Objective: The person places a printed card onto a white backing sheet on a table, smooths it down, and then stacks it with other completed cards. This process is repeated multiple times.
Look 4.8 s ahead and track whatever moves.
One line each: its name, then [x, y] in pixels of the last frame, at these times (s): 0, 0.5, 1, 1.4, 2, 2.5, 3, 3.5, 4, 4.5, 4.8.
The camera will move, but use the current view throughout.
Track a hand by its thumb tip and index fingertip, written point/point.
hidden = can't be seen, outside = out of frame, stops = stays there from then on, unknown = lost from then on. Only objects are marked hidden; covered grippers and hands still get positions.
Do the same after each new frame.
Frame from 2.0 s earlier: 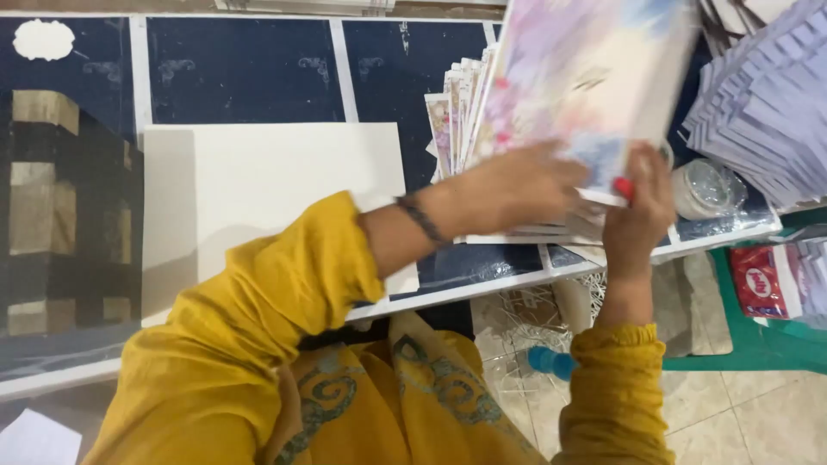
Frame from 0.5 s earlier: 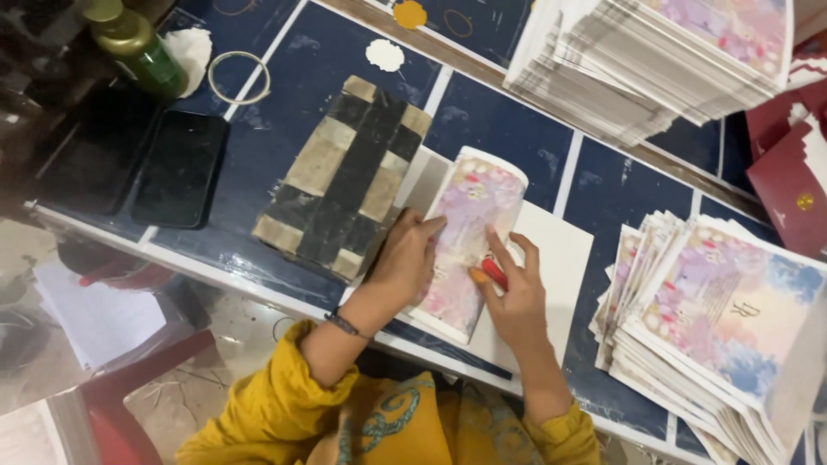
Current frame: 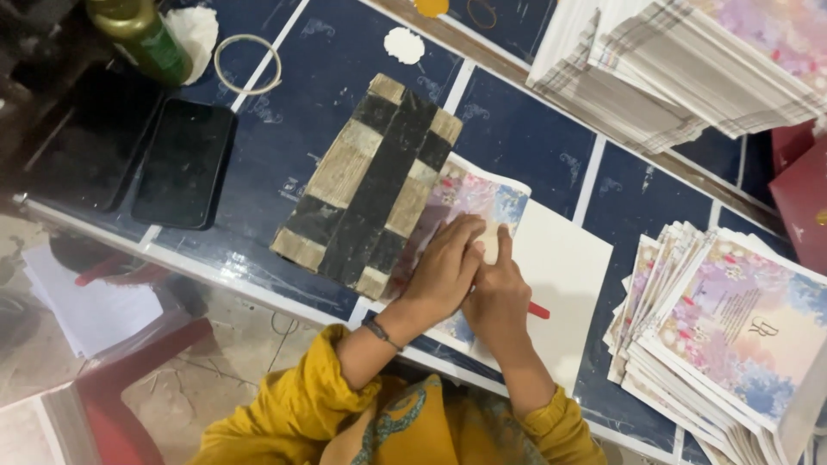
red pen-like creasing tool: [532, 309] [484, 280] [525, 352] [555, 227] [547, 397] [672, 394] [808, 449] outside [593, 336] [501, 290] [536, 309]
floral printed card: [459, 245] [467, 248] [451, 247] [441, 244] [448, 249] [652, 267] [781, 328] [764, 323] stops
floral printed card: hidden hidden hidden hidden hidden [498, 270] [498, 270] [512, 282] [544, 284] [464, 250] [466, 251]
left hand: [481, 246]/[486, 226] [498, 265]/[482, 233] [476, 266]/[496, 232] [479, 266]/[495, 233] [446, 363]/[494, 299] [759, 426]/[709, 416] [785, 384]/[799, 416] [592, 340]/[592, 320] [510, 277]/[539, 257] [461, 264]/[484, 238] [498, 249]/[497, 229]
right hand: [465, 264]/[470, 240] [486, 299]/[481, 246] [506, 336]/[481, 317] [535, 213]/[530, 189] [514, 397]/[538, 351] [675, 376]/[674, 329] [808, 459]/[812, 413] [809, 464]/outside [565, 321]/[586, 293] [458, 277]/[472, 249] [467, 274]/[482, 240]

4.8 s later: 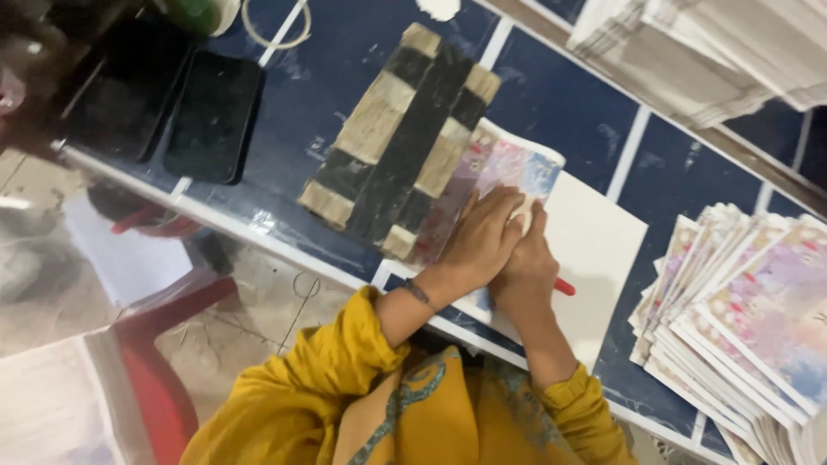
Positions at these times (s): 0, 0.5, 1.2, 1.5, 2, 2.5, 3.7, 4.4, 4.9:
red pen-like creasing tool: [558, 284] [540, 294] [579, 207] [524, 350] [584, 348] outside [615, 323] [559, 286] [558, 267]
floral printed card: [491, 220] [478, 217] [470, 216] [479, 214] [534, 220] outside [808, 309] stops
floral printed card: hidden hidden hidden hidden hidden [633, 278] [593, 266] [485, 219] [483, 220]
left hand: [524, 220]/[524, 199] [521, 235]/[533, 201] [503, 237]/[522, 200] [519, 262]/[527, 209] [558, 306]/[537, 305] outside [544, 260]/[573, 239] [523, 229]/[532, 207] [522, 241]/[532, 204]
right hand: [489, 245]/[506, 211] [548, 307]/[552, 292] [567, 194]/[564, 168] [506, 352]/[491, 321] [540, 350]/[586, 300] outside [588, 311]/[614, 277] [492, 244]/[507, 205] [560, 287]/[562, 251]

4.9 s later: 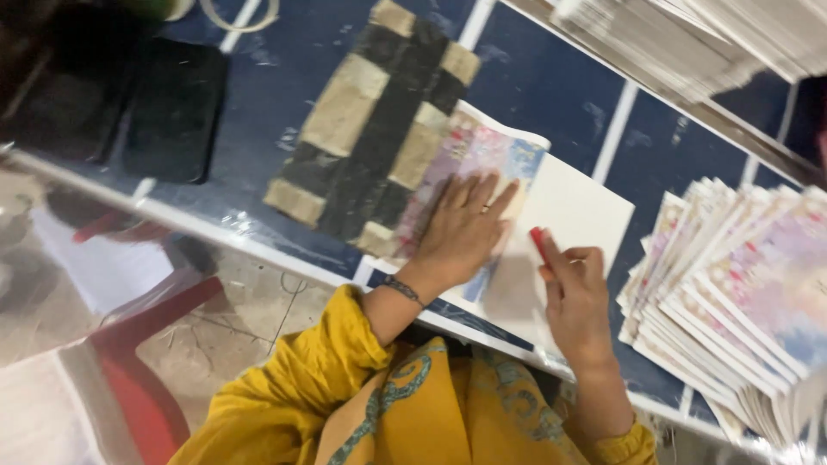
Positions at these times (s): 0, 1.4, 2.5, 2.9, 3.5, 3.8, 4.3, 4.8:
red pen-like creasing tool: [545, 251] [571, 328] [814, 397] outside [568, 259] [507, 226] [540, 265] [496, 287]
floral printed card: [468, 207] [473, 215] [800, 271] [790, 275] stops
floral printed card: hidden hidden [514, 232] [512, 230] [534, 223] [484, 209] [479, 205] [464, 202]
left hand: [508, 226]/[517, 187] [467, 314]/[499, 283] [637, 297]/[630, 270] [606, 301]/[609, 283] [508, 225]/[536, 197] [472, 201]/[479, 171] [505, 208]/[504, 180] [507, 225]/[515, 181]
right hand: [548, 271]/[549, 234] [541, 332]/[562, 301] [804, 404]/outside [806, 417]/outside [547, 257]/[572, 223] [478, 227]/[507, 193] [473, 227]/[493, 193] [513, 306]/[503, 277]

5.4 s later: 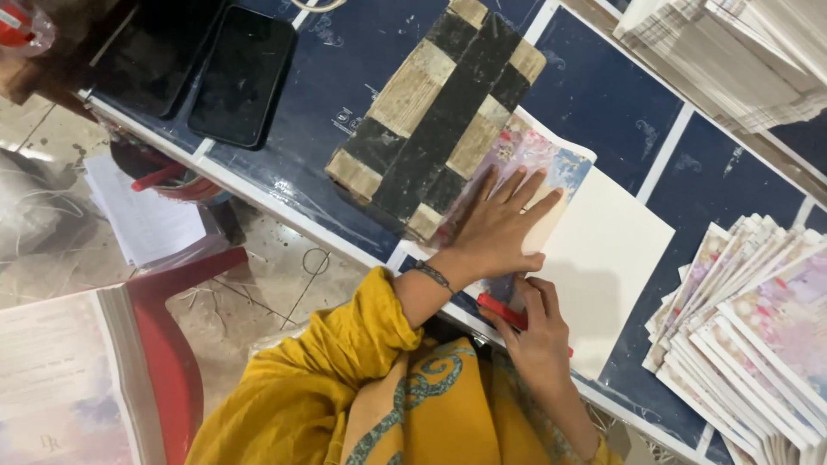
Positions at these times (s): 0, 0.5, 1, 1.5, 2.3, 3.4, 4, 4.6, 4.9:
red pen-like creasing tool: [510, 316] [517, 304] [613, 193] [553, 361] outside [720, 379] [548, 251] [583, 278] [548, 325]
floral printed card: [510, 207] [501, 206] [491, 202] [494, 207] outside outside stops
floral printed card: hidden hidden hidden hidden [670, 277] [629, 280] [531, 208] [522, 207] [511, 202]
left hand: [542, 259]/[561, 191] [528, 229]/[559, 193] [530, 225]/[553, 192] [474, 319]/[535, 265] outside [606, 291]/[631, 283] [511, 229]/[531, 199] [556, 219]/[548, 188] [544, 229]/[565, 194]
right hand: [493, 312]/[515, 281] [534, 309]/[529, 304] [603, 188]/[602, 160] [527, 366]/[552, 326] outside [685, 359]/[717, 339] [508, 238]/[532, 202] [510, 235]/[530, 202] [535, 295]/[539, 298]

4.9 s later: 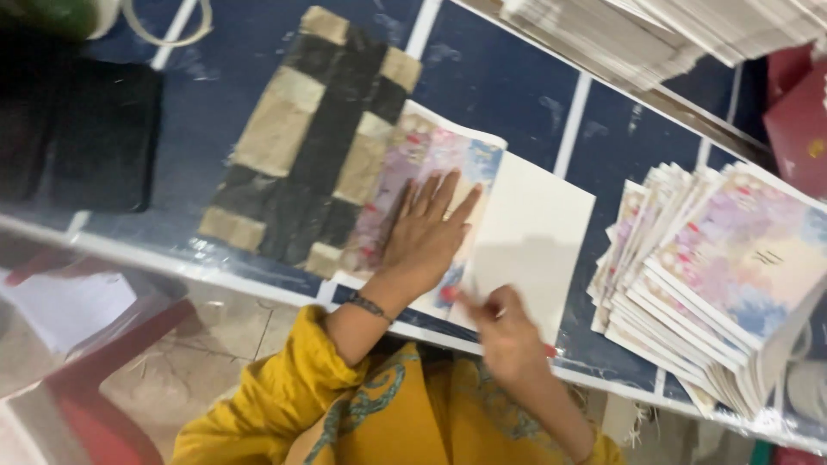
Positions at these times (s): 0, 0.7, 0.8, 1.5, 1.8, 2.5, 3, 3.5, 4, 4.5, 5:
red pen-like creasing tool: [491, 319] [498, 248] [490, 339] [611, 342] outside [801, 403] [639, 323] [469, 244] [505, 270] [491, 311] [510, 209]
floral printed card: [426, 209] [419, 206] [427, 213] [616, 208] outside [751, 254] stops
floral printed card: hidden hidden hidden [561, 283] [561, 283] [519, 253] [552, 275] [440, 222] [422, 219] [420, 209] [421, 208]
left hand: [467, 227]/[478, 189] [450, 228]/[463, 186] [459, 248]/[471, 197] [653, 321]/[635, 320] outside [564, 308]/[566, 290] [531, 284]/[560, 260] [426, 233]/[423, 199] [461, 216]/[451, 186] [456, 230]/[471, 189] [450, 230]/[464, 190]
right hand: [473, 293]/[478, 294] [489, 245]/[476, 217] [469, 331]/[447, 304] [551, 335]/[641, 293] outside [761, 389]/[816, 368] [608, 317]/[630, 294] [430, 239]/[453, 199] [435, 230]/[443, 201] [477, 308]/[456, 287] [500, 207]/[489, 179]

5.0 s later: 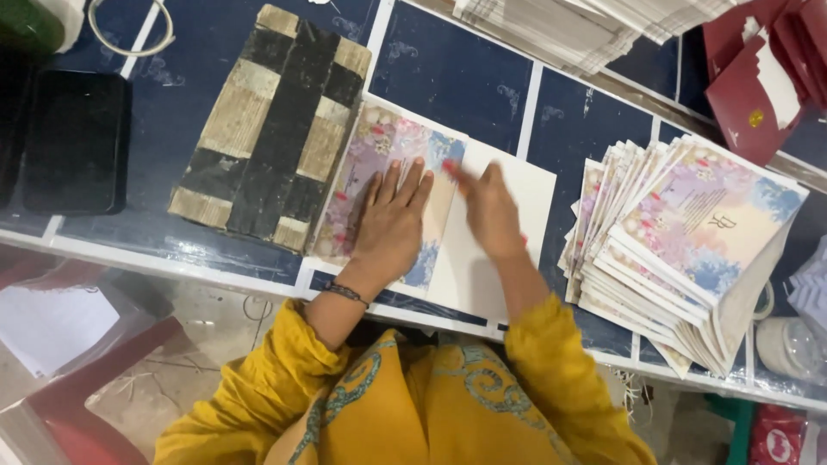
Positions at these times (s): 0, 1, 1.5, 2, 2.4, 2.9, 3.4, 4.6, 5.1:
red pen-like creasing tool: [476, 194] [608, 308] [734, 339] [741, 353] [697, 331] [469, 231] [476, 248] [486, 159] [494, 326]
floral printed card: [390, 196] [640, 195] [722, 226] [700, 226] stops
floral printed card: hidden [517, 235] [517, 235] [517, 235] [493, 224] [422, 204] [360, 192] [400, 187] [449, 208]
left hand: [420, 216]/[430, 178] [679, 298]/[644, 297] [687, 299]/[709, 299] [539, 276]/[537, 256] [540, 272]/[541, 250] [391, 211]/[411, 184] [430, 195]/[427, 175] [418, 213]/[430, 172] [415, 313]/[458, 254]
right hand: [466, 193]/[453, 168] [555, 297]/[625, 266] [728, 332]/[746, 301] [710, 339]/[742, 316] [670, 319]/[690, 291] [448, 234]/[465, 194] [402, 218]/[417, 186] [474, 156]/[461, 133] [478, 334]/[483, 295]

